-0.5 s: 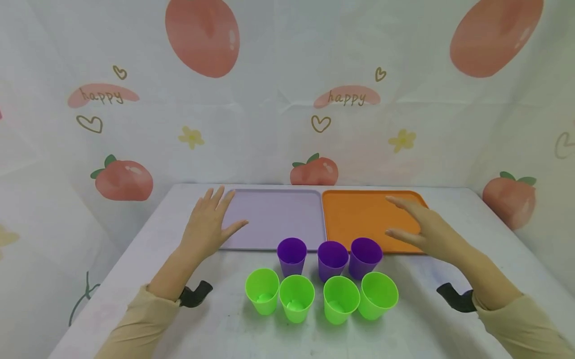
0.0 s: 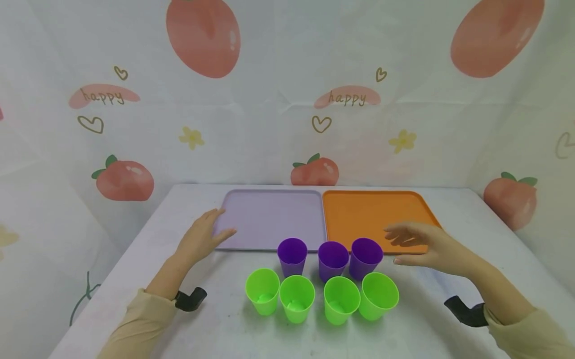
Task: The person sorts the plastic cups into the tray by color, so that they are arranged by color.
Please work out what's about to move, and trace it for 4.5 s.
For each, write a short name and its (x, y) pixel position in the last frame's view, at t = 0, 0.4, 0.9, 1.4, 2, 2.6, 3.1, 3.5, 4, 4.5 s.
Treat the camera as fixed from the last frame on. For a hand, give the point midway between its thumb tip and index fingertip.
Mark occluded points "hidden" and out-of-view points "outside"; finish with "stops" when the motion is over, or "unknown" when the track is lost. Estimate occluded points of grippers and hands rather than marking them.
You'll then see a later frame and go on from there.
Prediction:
green plastic cup: (379, 296) (379, 296) (379, 296) (377, 296) (379, 289) (382, 268) (373, 243) (356, 231) (328, 216) (301, 211)
right hand: (389, 248) (388, 281) (380, 291) (378, 294) (381, 287) (385, 264) (376, 237) (358, 224) (328, 210) (298, 205)

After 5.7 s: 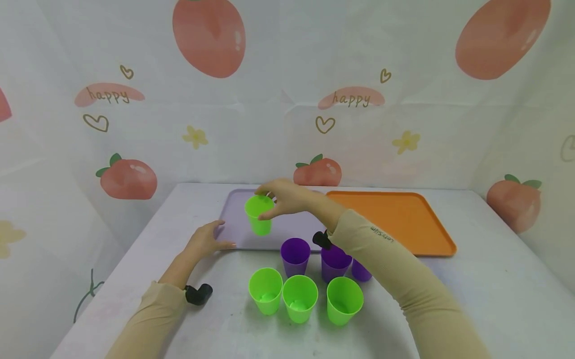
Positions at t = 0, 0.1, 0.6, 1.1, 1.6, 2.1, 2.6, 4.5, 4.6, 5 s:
green plastic cup: (261, 214) (257, 214) (246, 218) (242, 226) stops
right hand: (254, 208) (251, 208) (239, 212) (236, 219) (235, 219) (240, 210) (263, 196) (345, 297) (344, 298) (342, 301)

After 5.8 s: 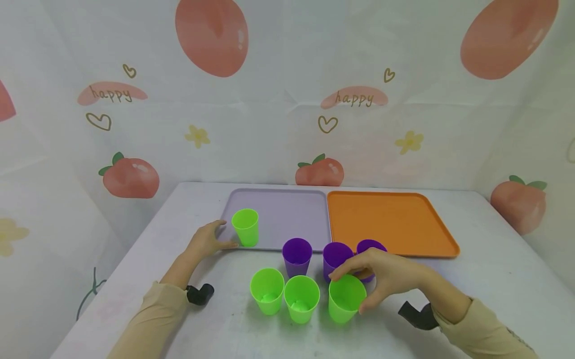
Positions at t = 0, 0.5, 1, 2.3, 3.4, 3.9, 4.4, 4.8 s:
green plastic cup: (346, 299) (347, 292) (349, 281) (339, 240) (319, 220) (309, 217) (301, 216) (294, 217)
right hand: (345, 299) (345, 290) (347, 281) (338, 234) (315, 213) (305, 208) (295, 209) (288, 209)

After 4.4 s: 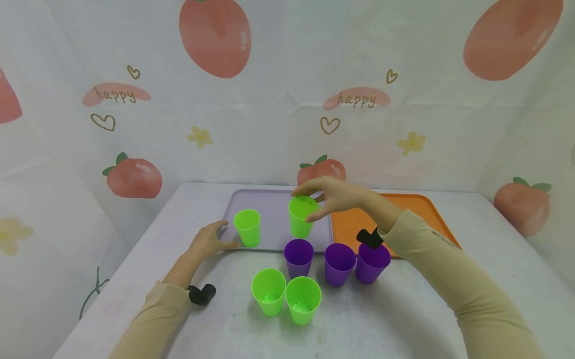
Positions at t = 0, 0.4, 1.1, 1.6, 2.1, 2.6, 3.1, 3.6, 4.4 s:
green plastic cup: (303, 216) (296, 218) (286, 221) (281, 224) (277, 227) stops
right hand: (297, 209) (290, 210) (280, 215) (273, 218) (269, 220) (268, 221) (270, 211) (285, 195) (312, 208)

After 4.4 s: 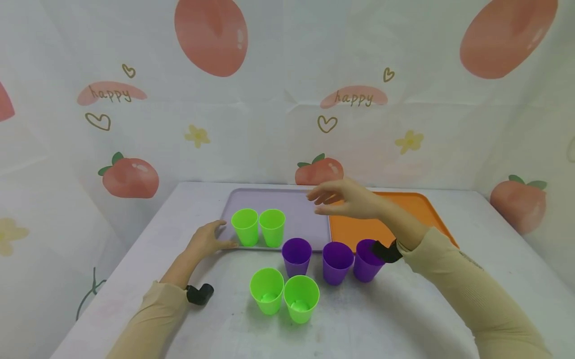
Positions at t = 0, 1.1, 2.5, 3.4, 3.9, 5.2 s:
green plastic cup: (301, 299) (301, 299) (301, 299) (302, 298) (303, 291) (309, 255)
right hand: (310, 207) (315, 258) (300, 294) (299, 297) (301, 290) (311, 251)

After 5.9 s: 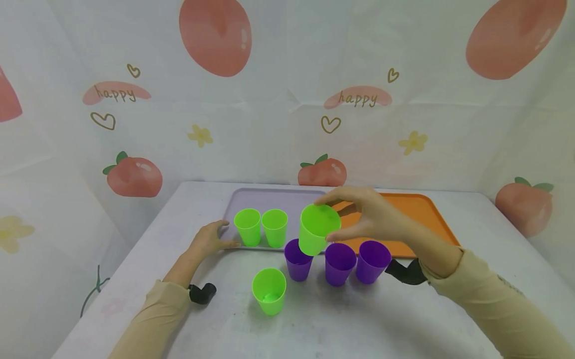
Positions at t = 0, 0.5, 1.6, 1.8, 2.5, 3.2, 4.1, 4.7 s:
green plastic cup: (318, 229) (319, 218) (314, 215) (311, 215) (304, 217) (302, 222) stops
right hand: (319, 223) (319, 211) (312, 206) (308, 207) (300, 209) (297, 216) (296, 220) (297, 203)

